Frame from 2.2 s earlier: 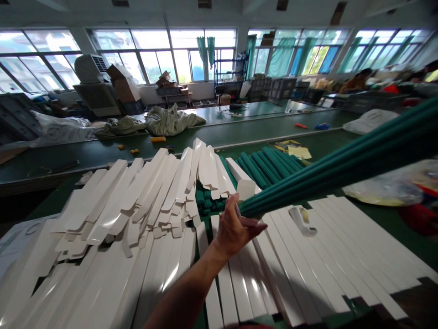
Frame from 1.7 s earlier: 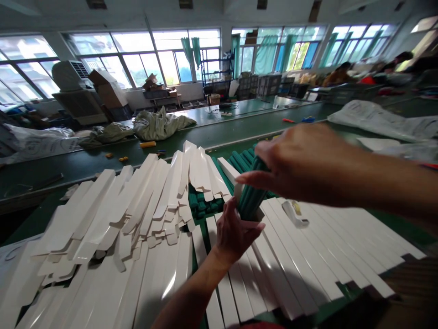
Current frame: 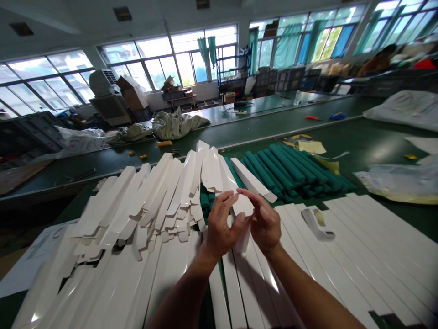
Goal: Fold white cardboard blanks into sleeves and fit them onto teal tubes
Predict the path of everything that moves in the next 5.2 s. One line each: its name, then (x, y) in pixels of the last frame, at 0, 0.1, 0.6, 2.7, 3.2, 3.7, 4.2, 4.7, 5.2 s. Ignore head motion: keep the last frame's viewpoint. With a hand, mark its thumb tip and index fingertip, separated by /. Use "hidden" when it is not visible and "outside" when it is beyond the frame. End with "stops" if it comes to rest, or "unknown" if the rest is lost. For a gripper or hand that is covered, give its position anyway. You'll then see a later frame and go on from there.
white cardboard sleeve box: (242, 216) (242, 216) (241, 215) (241, 233) (238, 229) (241, 220) (243, 210) (243, 211) (252, 209)
left hand: (241, 214)/(239, 197) (240, 215)/(240, 196) (239, 216)/(249, 203) (238, 225)/(249, 212) (233, 220)/(240, 203) (238, 216)/(242, 198) (239, 217)/(235, 195) (237, 225)/(241, 202) (213, 235)/(206, 218)
right hand: (257, 209)/(243, 194) (242, 219)/(243, 193) (230, 221)/(238, 197) (333, 229)/(329, 233) (324, 236)/(331, 239) unknown

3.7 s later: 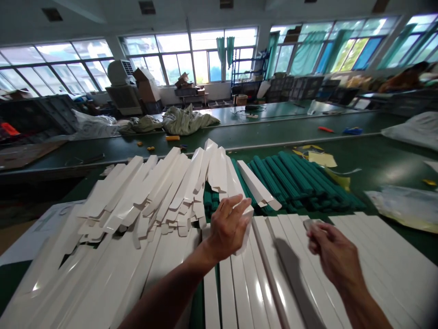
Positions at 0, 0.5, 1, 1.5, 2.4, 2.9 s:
white cardboard sleeve box: (245, 224) (247, 214) (246, 216) (253, 215) (209, 294) (215, 268)
white cardboard sleeve box: hidden hidden hidden hidden (173, 298) (132, 325)
left hand: (246, 219)/(251, 202) (246, 221)/(245, 197) (244, 229)/(250, 206) (216, 234)/(210, 217) (172, 313)/(170, 284) outside/(132, 313)

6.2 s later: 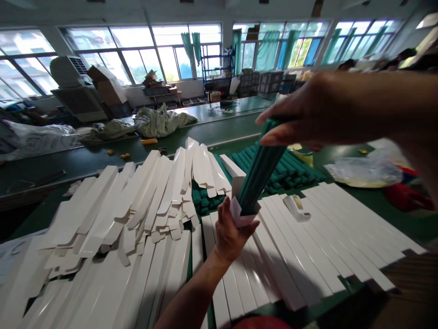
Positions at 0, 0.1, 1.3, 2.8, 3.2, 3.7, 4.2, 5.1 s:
white cardboard sleeve box: (242, 210) (238, 211) (217, 204) (231, 209) (235, 211) (233, 213) (239, 213) (240, 218)
left hand: (257, 223)/(226, 200) (255, 223)/(226, 200) (218, 205)/(207, 188) (226, 213)/(234, 198) (227, 213)/(238, 200) (225, 215)/(236, 200) (230, 216)/(242, 201) (230, 216)/(244, 203)

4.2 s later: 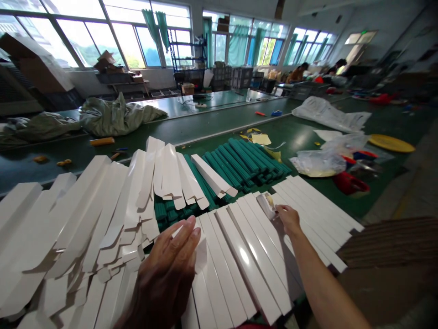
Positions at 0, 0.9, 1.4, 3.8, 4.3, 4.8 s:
white cardboard sleeve box: (199, 251) (200, 261) (185, 259) (213, 283) hidden hidden
left hand: (188, 255)/(203, 234) (188, 257)/(204, 238) (184, 246)/(192, 224) (219, 254)/(211, 236) outside outside/(133, 315)
right hand: (274, 205)/(275, 209) (278, 213)/(276, 216) (275, 214)/(279, 220) (249, 215)/(264, 209) unknown

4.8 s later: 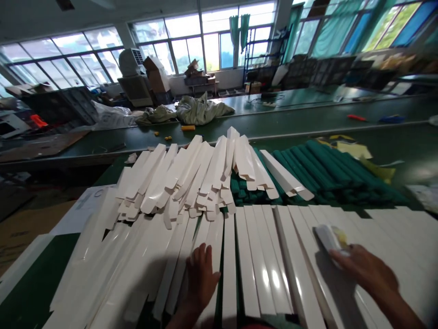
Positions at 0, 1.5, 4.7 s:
left hand: (212, 269)/(211, 246) (290, 213)/(282, 193) (282, 204)/(271, 180)

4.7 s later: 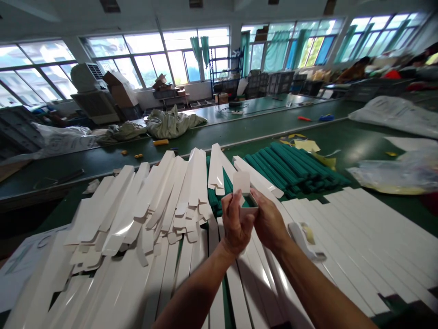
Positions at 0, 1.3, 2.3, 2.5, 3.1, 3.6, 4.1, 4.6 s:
white cardboard sleeve box: (245, 203) (243, 191) (251, 207) (253, 208) (250, 213) (243, 208) (245, 217) (245, 208)
left hand: (252, 215)/(239, 192) (243, 191)/(248, 180) (247, 195)/(255, 179) (248, 196)/(256, 181) (244, 200)/(253, 184) (243, 199)/(249, 184) (248, 199)/(254, 184) (249, 200)/(247, 175)

